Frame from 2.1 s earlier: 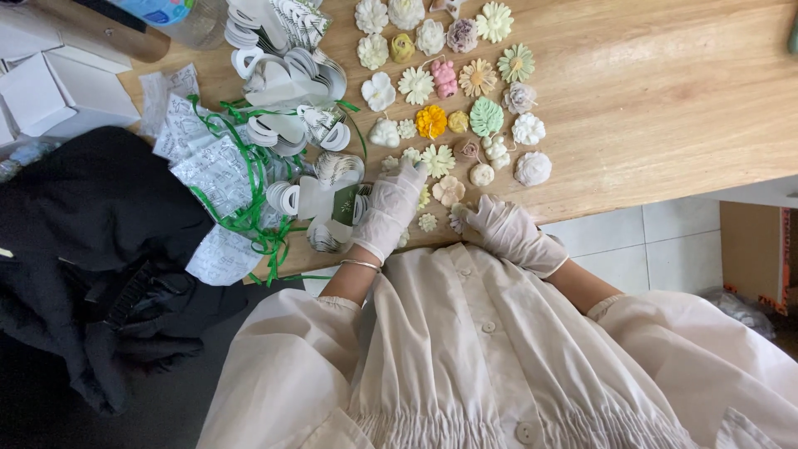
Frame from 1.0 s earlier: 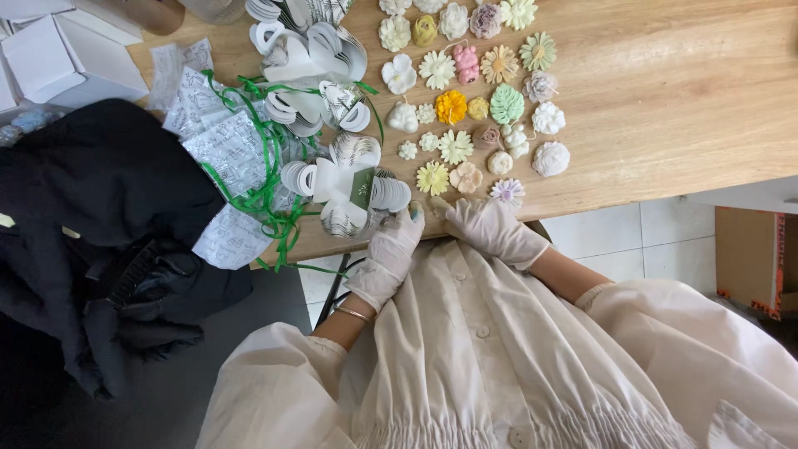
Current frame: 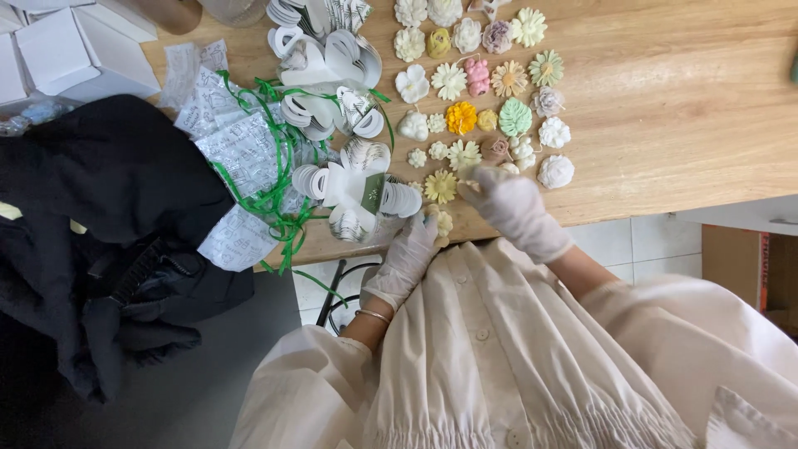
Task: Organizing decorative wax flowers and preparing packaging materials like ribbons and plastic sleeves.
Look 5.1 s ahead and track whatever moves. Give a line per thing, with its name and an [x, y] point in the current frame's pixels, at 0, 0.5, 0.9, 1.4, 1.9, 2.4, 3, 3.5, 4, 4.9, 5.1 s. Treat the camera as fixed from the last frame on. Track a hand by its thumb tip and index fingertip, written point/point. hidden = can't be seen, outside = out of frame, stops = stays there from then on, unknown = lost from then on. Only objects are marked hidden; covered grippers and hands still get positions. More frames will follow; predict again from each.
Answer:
purple and white wax daisy: [506, 206] [496, 210] [472, 224] [456, 225] stops
bunch of green ribbons: [274, 190] [274, 190] [274, 190] [274, 190] [268, 179] [262, 178] [237, 181] [265, 201] [263, 206] [224, 198] [215, 175]
left hand: [440, 237]/[431, 212] [450, 239]/[437, 209] [436, 235]/[438, 207] [357, 249]/[328, 244] [240, 170]/[227, 136] [233, 159]/[218, 113] [187, 134]/[223, 130] [254, 186]/[252, 188] [239, 192]/[237, 191] [151, 192]/[196, 193] [212, 175]/[254, 191]
right hand: [460, 186]/[466, 177] [493, 228]/[511, 196] [474, 248]/[482, 223] [446, 206]/[435, 191] [274, 168]/[284, 155] [273, 140]/[274, 141] [242, 160]/[248, 171] [259, 182]/[260, 159] [253, 203]/[250, 194] [290, 118]/[303, 114] [223, 214]/[226, 197]

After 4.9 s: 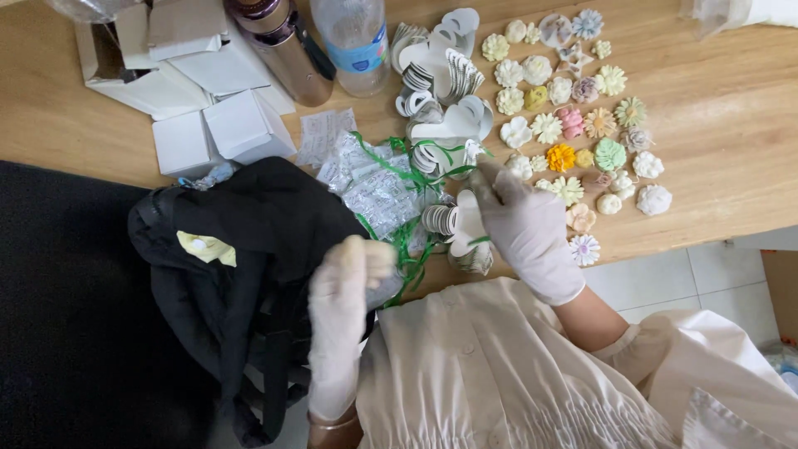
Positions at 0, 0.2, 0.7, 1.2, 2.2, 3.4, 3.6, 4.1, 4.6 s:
bunch of green ribbons: [399, 249] [382, 230] [399, 244] [398, 252] [386, 247] [394, 242] [397, 238] [402, 227] [387, 220]
printed plastic sleeve: hidden hidden hidden hidden hidden [442, 97] [442, 66] [416, 61] [394, 73]
left hand: [356, 248]/[379, 247] [386, 230]/[414, 242] [360, 201]/[380, 194] [366, 204]/[396, 200] [354, 202]/[392, 198] [370, 208]/[397, 203] [380, 196]/[409, 194] [385, 188]/[419, 184] [374, 191]/[399, 178]
right hand: [476, 175]/[483, 172] [410, 263]/[411, 248] [444, 152]/[442, 149] [447, 130]/[450, 129] [428, 135]/[443, 120] [445, 123]/[451, 122] [440, 109]/[446, 103] [437, 90]/[444, 88] [395, 244]/[386, 205]

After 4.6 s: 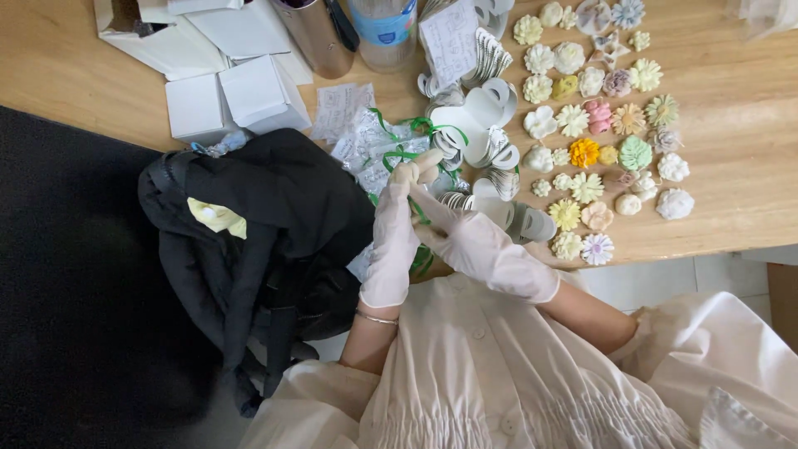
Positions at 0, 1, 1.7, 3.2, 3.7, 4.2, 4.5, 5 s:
bunch of green ribbons: [414, 200] [381, 211] [392, 218] [427, 165] [405, 203] [388, 225] [380, 229] [404, 196]
left hand: [405, 168]/[430, 157] [338, 172]/[395, 171] [358, 185]/[381, 193] [413, 149]/[445, 141] [388, 145]/[409, 152] [347, 169]/[376, 185] [340, 181]/[369, 194] [396, 157]/[428, 162]
right hand: [422, 225]/[416, 183] [439, 65]/[446, 74] [423, 215]/[397, 196] [492, 50]/[502, 80] [409, 244]/[413, 237] [421, 121]/[442, 126] [428, 115]/[439, 116] [468, 69]/[475, 91]

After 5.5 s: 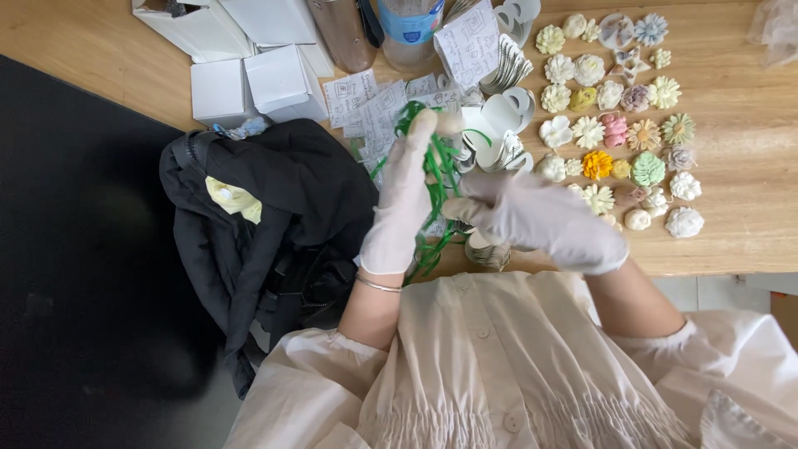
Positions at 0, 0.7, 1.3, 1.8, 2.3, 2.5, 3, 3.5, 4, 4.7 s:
bunch of green ribbons: [434, 168] [417, 163] [423, 144] [423, 155] [436, 165] [436, 171] [430, 180] [423, 180] [382, 181] [437, 207]
left hand: [420, 117]/[450, 123] [399, 124]/[433, 120] [396, 138]/[416, 145] [383, 160]/[400, 170] [371, 142]/[399, 138] [364, 144]/[392, 130] [345, 141]/[378, 125] [324, 141]/[355, 120] [324, 143]/[353, 145] [425, 188]/[419, 167]
right hand: [453, 213]/[455, 204] [451, 195]/[455, 144] [482, 136]/[479, 140] [525, 104]/[520, 114] [548, 151]/[557, 176] [560, 158]/[552, 163] [548, 201]/[542, 178] [553, 204]/[544, 191] [552, 171]/[585, 127] [425, 163]/[417, 166]

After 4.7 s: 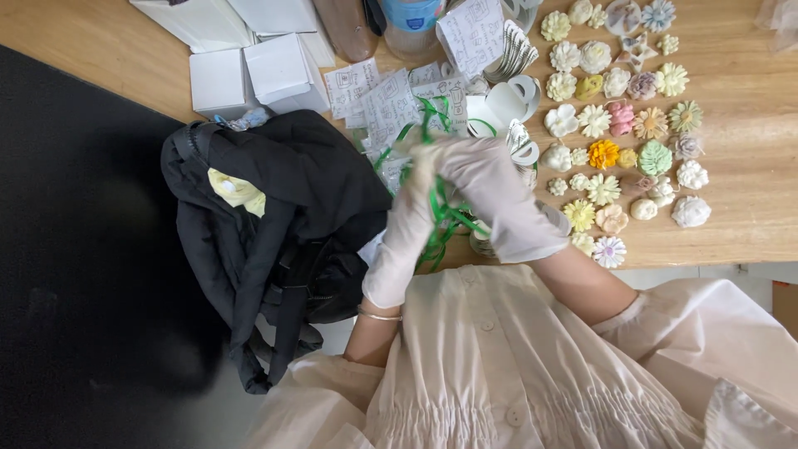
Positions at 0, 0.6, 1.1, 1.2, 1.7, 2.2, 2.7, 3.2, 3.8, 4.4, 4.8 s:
bunch of green ribbons: [439, 200] [435, 186] [378, 212] [381, 213] [413, 217] [424, 208] [411, 200] [424, 137] [400, 187] [398, 165] [446, 141]
printed plastic sleeve: [471, 34] [471, 34] [471, 34] [471, 34] [471, 34] [471, 34] [471, 34] [471, 34] [471, 34] [484, 28] [523, 130]
printed plastic sleeve: hidden hidden hidden hidden [446, 104] [449, 100] [490, 98] [472, 165] [496, 65] [488, 80] [520, 143]
left hand: [427, 180]/[421, 158] [469, 189]/[451, 157] [352, 201]/[394, 207] [345, 195]/[388, 197] [403, 176]/[429, 175] [415, 179]/[431, 173] [395, 183]/[385, 194] [445, 138]/[443, 131] [381, 157]/[388, 155] [386, 126]/[392, 110] [454, 151]/[462, 138]
right hand: [428, 155]/[421, 157] [432, 158]/[414, 151] [457, 114]/[465, 108] [445, 124]/[465, 112] [456, 112]/[462, 115] [494, 84]/[493, 93] [542, 73]/[549, 75] [505, 111]/[526, 107] [504, 36]/[489, 17] [498, 43]/[493, 24] [566, 118]/[565, 114]

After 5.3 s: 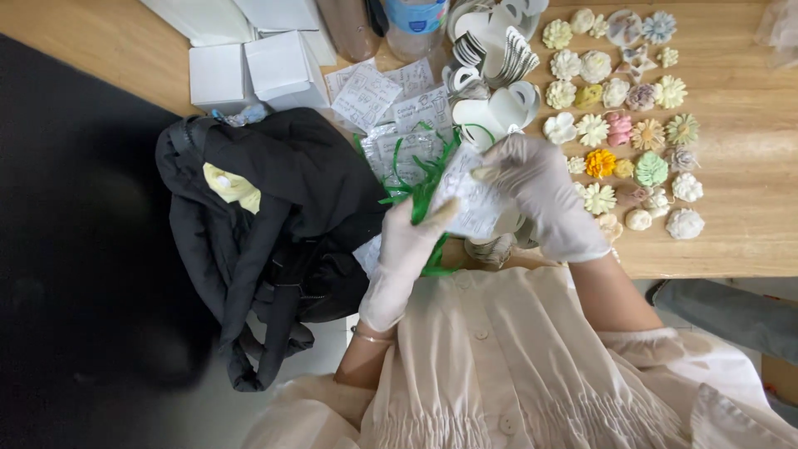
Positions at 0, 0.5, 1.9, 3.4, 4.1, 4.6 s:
bunch of green ribbons: [424, 193] [373, 235] [350, 229] [355, 224] [347, 222] [350, 218]
printed plastic sleeve: [471, 193] [418, 229] hidden hidden hidden hidden
printed plastic sleeve: [474, 196] [421, 230] [396, 209] [396, 217] [390, 212] [393, 209]
printed plastic sleeve: [365, 97] [365, 97] [361, 103] [396, 218] [388, 212] [392, 210]
printed plastic sleeve: [345, 79] [345, 79] [345, 79] [345, 79] [345, 79] [367, 52]
left hand: [443, 201]/[449, 199] [396, 230]/[396, 225] [376, 219]/[377, 209] [382, 213]/[383, 200] [373, 210]/[375, 197] [377, 207]/[378, 194]
right hand: [478, 174]/[486, 165] [432, 103]/[443, 72] [365, 99]/[395, 63] [417, 96]/[428, 91] [384, 80]/[404, 72] [409, 64]/[415, 62]

